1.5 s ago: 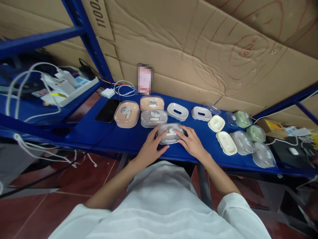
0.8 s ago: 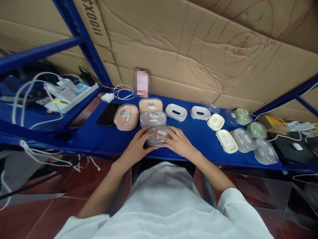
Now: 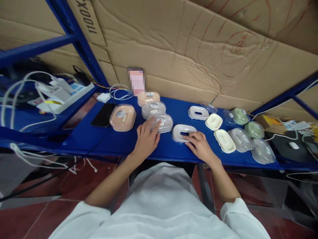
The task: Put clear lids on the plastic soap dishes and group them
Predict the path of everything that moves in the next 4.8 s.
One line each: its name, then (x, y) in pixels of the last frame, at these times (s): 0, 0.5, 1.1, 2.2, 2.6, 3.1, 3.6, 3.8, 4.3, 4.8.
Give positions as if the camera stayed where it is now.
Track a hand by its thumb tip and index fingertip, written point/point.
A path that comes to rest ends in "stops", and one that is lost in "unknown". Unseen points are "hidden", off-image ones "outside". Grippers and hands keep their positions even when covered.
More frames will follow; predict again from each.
lavender soap dish: (161, 125) (161, 124) (161, 127) (161, 127) (161, 127) (169, 127) (184, 114) (181, 106) stops
clear plastic lid: (161, 122) (164, 121) (175, 122) (175, 122) (175, 122) (170, 124) (184, 111) (181, 103) stops
lavender slotted soap tray: (184, 133) (177, 141) (178, 139) (184, 141) (169, 142) (165, 149) (165, 145) (163, 144) (161, 136) (176, 140)
cream soap dish base: (214, 121) (214, 121) (214, 121) (214, 121) (214, 121) (214, 121) (214, 121) (214, 121) (191, 133) (178, 149)
peach lidded soap dish: (149, 98) (149, 98) (149, 98) (161, 99) stops
lavender lidded soap dish: (154, 110) (154, 110) (154, 110) (169, 109) (163, 110) stops
left hand: (159, 133)/(161, 122) (156, 128)/(155, 115) (149, 90)/(129, 74) (171, 108)/(166, 100) (165, 152)/(169, 143) (159, 159)/(161, 155) (161, 156)/(162, 151) (159, 154)/(162, 149) (154, 147)/(159, 141) (176, 155)/(177, 147)
right hand: (186, 142)/(182, 136) (175, 141)/(171, 131) (175, 139)/(172, 133) (179, 151)/(177, 143) (185, 141)/(178, 131) (171, 138)/(169, 128) (181, 122)/(180, 113) (190, 118)/(189, 108) (191, 144)/(190, 139) (183, 154)/(181, 142)

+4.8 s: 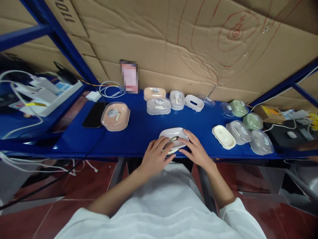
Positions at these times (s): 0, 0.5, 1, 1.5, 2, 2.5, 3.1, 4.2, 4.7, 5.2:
lavender slotted soap tray: (173, 137) (164, 134) (162, 134) (160, 132) (159, 133) (158, 134) (160, 133) (163, 92) stops
lavender slotted soap tray: (194, 102) (194, 102) (194, 102) (194, 102) (194, 102) (194, 102) (194, 102) (194, 102) (191, 120) (195, 130)
cream soap dish base: (175, 147) (164, 137) (161, 136) (158, 134) hidden hidden hidden hidden hidden hidden
cream soap dish base: (224, 137) (224, 137) (224, 137) (224, 137) (224, 137) (224, 137) (224, 137) (177, 132) (167, 136) (164, 135)
clear plastic lid: (209, 102) (209, 102) (204, 107) (187, 116) (158, 130) (158, 132) (159, 130) (163, 90) stops
left hand: (173, 152)/(174, 145) (161, 147)/(164, 142) (157, 145)/(159, 141) (156, 142)/(157, 136) (155, 142)/(148, 124) (155, 142)/(150, 126) (156, 142)/(152, 126) (167, 153)/(172, 140) (161, 148)/(164, 134) (157, 147)/(162, 145)
right hand: (181, 151)/(178, 139) (174, 142)/(168, 135) (199, 108)/(203, 102) (184, 121)/(189, 114) (162, 142)/(157, 132) (162, 143)/(155, 133) (165, 145)/(158, 134) (188, 145)/(184, 132) (191, 126)/(188, 122) (189, 137)/(191, 126)

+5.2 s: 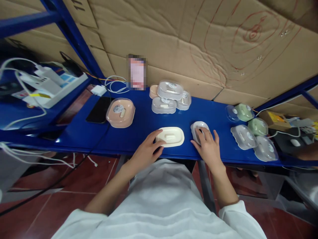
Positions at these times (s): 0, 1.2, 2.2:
lavender slotted soap tray: (200, 131) (170, 136) (170, 139)
clear plastic lid: (233, 113) (211, 115) (170, 136)
left hand: (162, 147)/(166, 145) (163, 146)/(165, 139) (162, 146)/(162, 132)
right hand: (194, 138)/(196, 127) (206, 120)/(208, 114) (178, 148)/(169, 142)

